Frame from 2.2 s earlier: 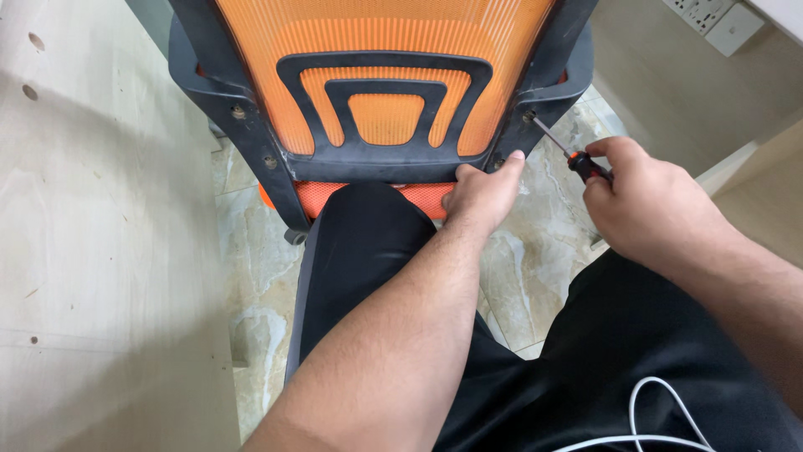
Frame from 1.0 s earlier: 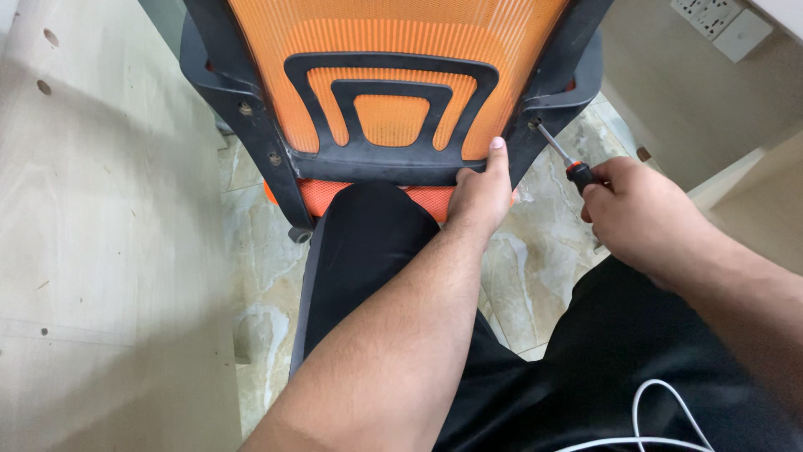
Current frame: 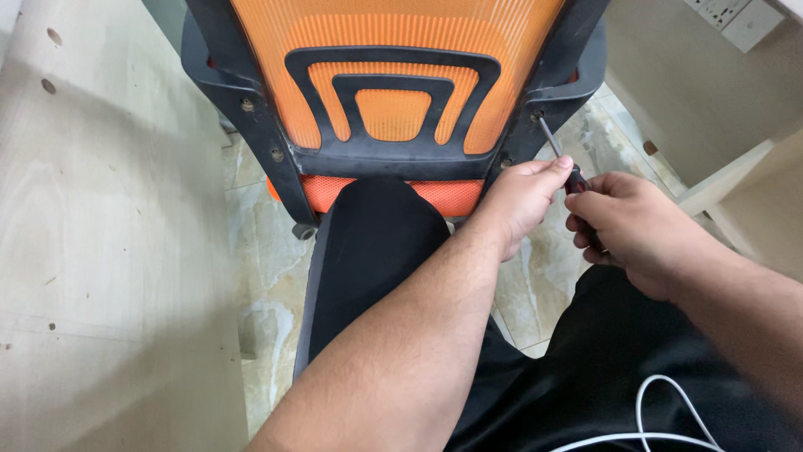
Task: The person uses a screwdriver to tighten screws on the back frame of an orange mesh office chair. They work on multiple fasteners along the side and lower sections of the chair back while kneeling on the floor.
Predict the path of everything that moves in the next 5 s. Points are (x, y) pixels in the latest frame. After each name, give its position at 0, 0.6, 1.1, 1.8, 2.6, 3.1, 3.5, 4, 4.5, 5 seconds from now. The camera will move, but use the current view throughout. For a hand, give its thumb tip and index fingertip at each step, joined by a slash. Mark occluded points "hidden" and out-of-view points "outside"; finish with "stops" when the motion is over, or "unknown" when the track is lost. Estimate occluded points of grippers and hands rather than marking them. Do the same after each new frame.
black and red screwdriver: (573, 180) (579, 173) (582, 176) (580, 156) (531, 129) (443, 155) (415, 176) (418, 167) (438, 166) (435, 177)
orange mesh office chair: (393, 109) (393, 109) (393, 109) (393, 109) (385, 89) (402, 76) (404, 75) (391, 72) (390, 65) (388, 64)
left hand: (568, 157)/(579, 175) (572, 155)/(576, 174) (578, 152)/(583, 174) (546, 173)/(541, 178) (417, 172)/(413, 177) (382, 166)/(349, 162) (376, 163)/(358, 154) (354, 132)/(350, 140) (370, 146)/(358, 167) (367, 155)/(369, 174)
right hand: (570, 197)/(565, 205) (590, 183)/(578, 197) (584, 173)/(569, 189) (577, 160)/(576, 166) (535, 129)/(529, 137) (458, 167)/(459, 166) (431, 187)/(431, 188) (436, 184)/(433, 179) (455, 191)/(460, 171) (466, 183)/(457, 193)

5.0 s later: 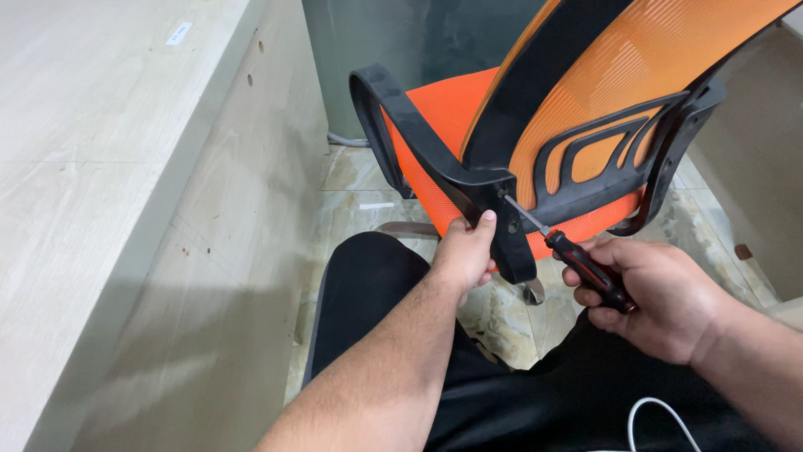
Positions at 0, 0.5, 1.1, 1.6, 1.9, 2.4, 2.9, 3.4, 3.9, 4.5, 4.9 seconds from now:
black and red screwdriver: (561, 244) (565, 244) (560, 251) (562, 258) (558, 262) (562, 261) (561, 261) (562, 262) (563, 266) stops
left hand: (491, 213)/(481, 228) (558, 226)/(558, 244) (553, 225)/(551, 246) (560, 240)/(555, 255) (549, 242)/(551, 252) (554, 250)/(558, 253) (552, 243)/(560, 252) (556, 250)/(559, 262) stops
right hand: (591, 254)/(580, 261) (579, 273)/(577, 255) (572, 282)/(575, 266) (575, 291)/(577, 279) (587, 274)/(570, 284) (594, 270)/(572, 279) (601, 273)/(574, 279) (597, 274)/(573, 287) (601, 282)/(567, 294) (592, 292)/(584, 291) (601, 292)/(576, 297)

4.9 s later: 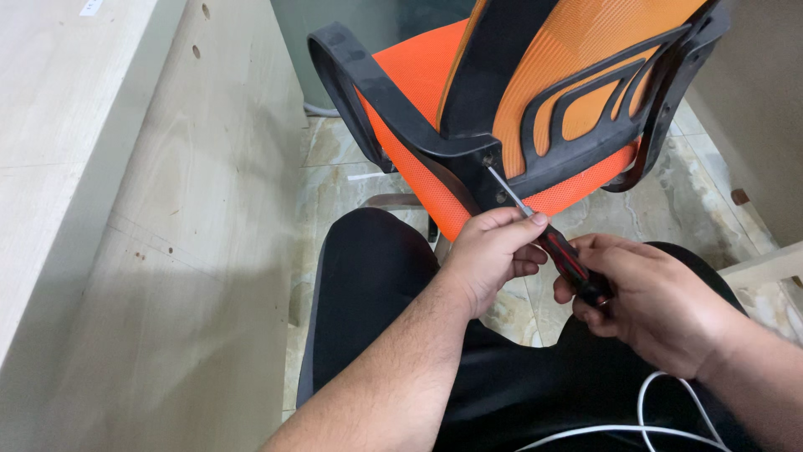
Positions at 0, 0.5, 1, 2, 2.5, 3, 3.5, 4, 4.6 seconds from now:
right hand: (586, 254)/(561, 260) (581, 256)/(565, 259) (583, 256)/(564, 261) (572, 262)/(563, 261) (574, 260)/(562, 262) (571, 257)/(563, 253) (567, 264)/(553, 256) (563, 256)/(552, 256) (556, 264)/(556, 258)

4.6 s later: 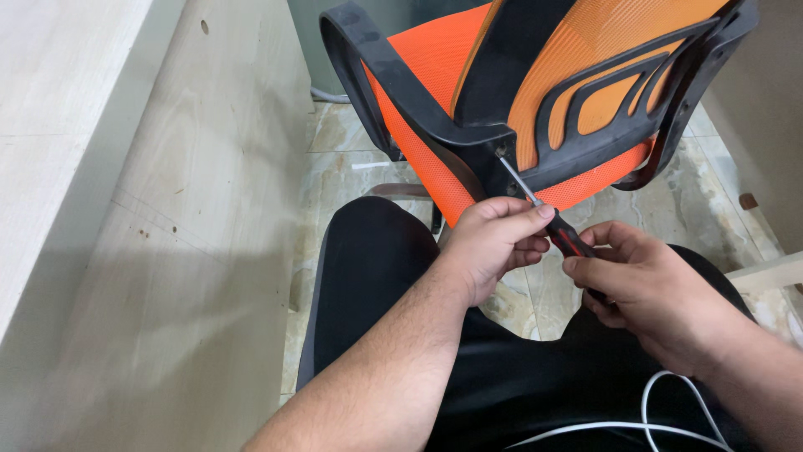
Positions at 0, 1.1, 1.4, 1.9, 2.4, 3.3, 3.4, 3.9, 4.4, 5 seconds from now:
right hand: (568, 260)/(567, 254) (590, 243)/(564, 256) (583, 255)/(584, 240) (576, 245)/(574, 230) (574, 242)/(571, 227) (587, 244)/(574, 226) (586, 245)/(575, 226) (590, 245)/(578, 232) (614, 237)/(581, 249) (599, 234)/(572, 252)

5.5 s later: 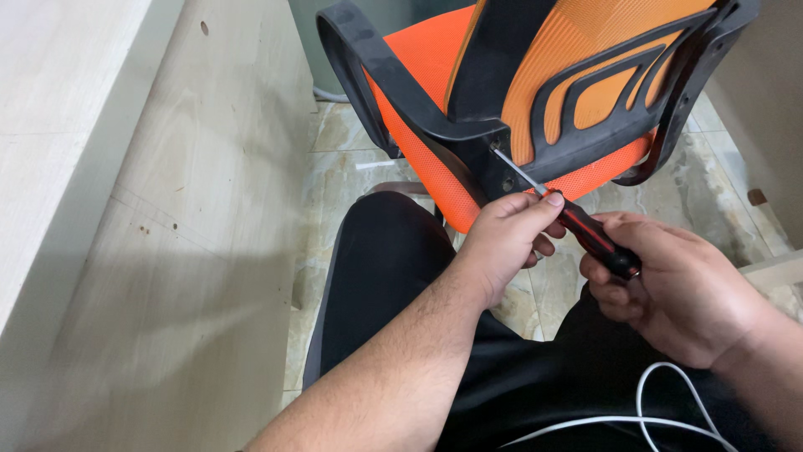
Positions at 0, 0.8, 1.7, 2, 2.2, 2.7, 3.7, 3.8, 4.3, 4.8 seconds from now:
left hand: (560, 194)/(566, 217) (568, 196)/(564, 223) (553, 192)/(554, 212) (547, 186)/(550, 206) (547, 185)/(547, 202) (547, 190)/(540, 205) (558, 193)/(555, 211) (558, 192)/(558, 209) (567, 199)/(559, 217) (571, 203)/(564, 221)
right hand: (612, 224)/(578, 230) (595, 224)/(574, 236) (582, 225)/(586, 215) (588, 204)/(564, 211) (580, 225)/(575, 209) (581, 228)/(578, 222) (589, 225)/(571, 230) (597, 213)/(568, 229) (601, 224)/(576, 243) (596, 223)/(571, 248)

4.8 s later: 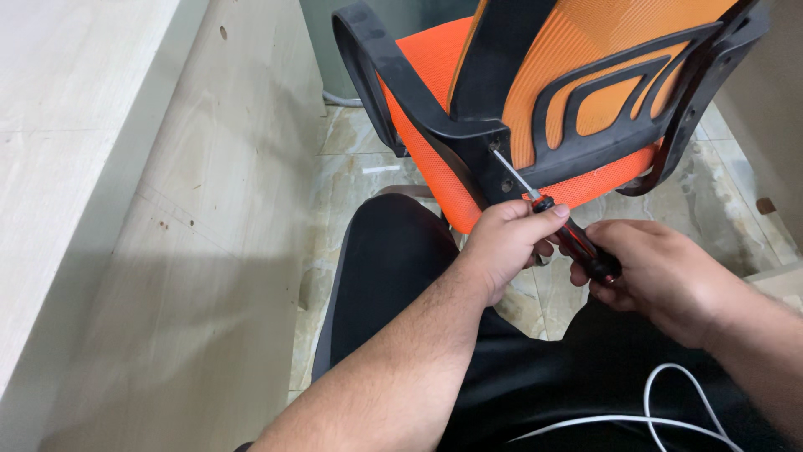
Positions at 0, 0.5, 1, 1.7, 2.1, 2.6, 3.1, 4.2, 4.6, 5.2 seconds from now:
black and red screwdriver: (553, 215) (556, 205) (560, 198) (558, 200) (557, 193) (550, 205) (546, 215) (553, 209) (548, 210) (549, 215)
left hand: (567, 208)/(561, 226) (507, 172)/(495, 191) (497, 180)/(469, 177) (496, 183)/(469, 186) (493, 180)/(462, 182) (494, 180)/(462, 180) (535, 186)/(550, 204) (543, 195)/(542, 219) (537, 196)/(538, 213) (544, 200)/(539, 216)
right hand: (593, 229)/(568, 254) (586, 216)/(572, 242) (586, 208)/(588, 236) (573, 205)/(569, 232) (564, 197)/(578, 232) (583, 215)/(553, 234) (566, 224)/(552, 242) (577, 223)/(569, 243) (570, 216)/(561, 241) (561, 243)/(569, 252)

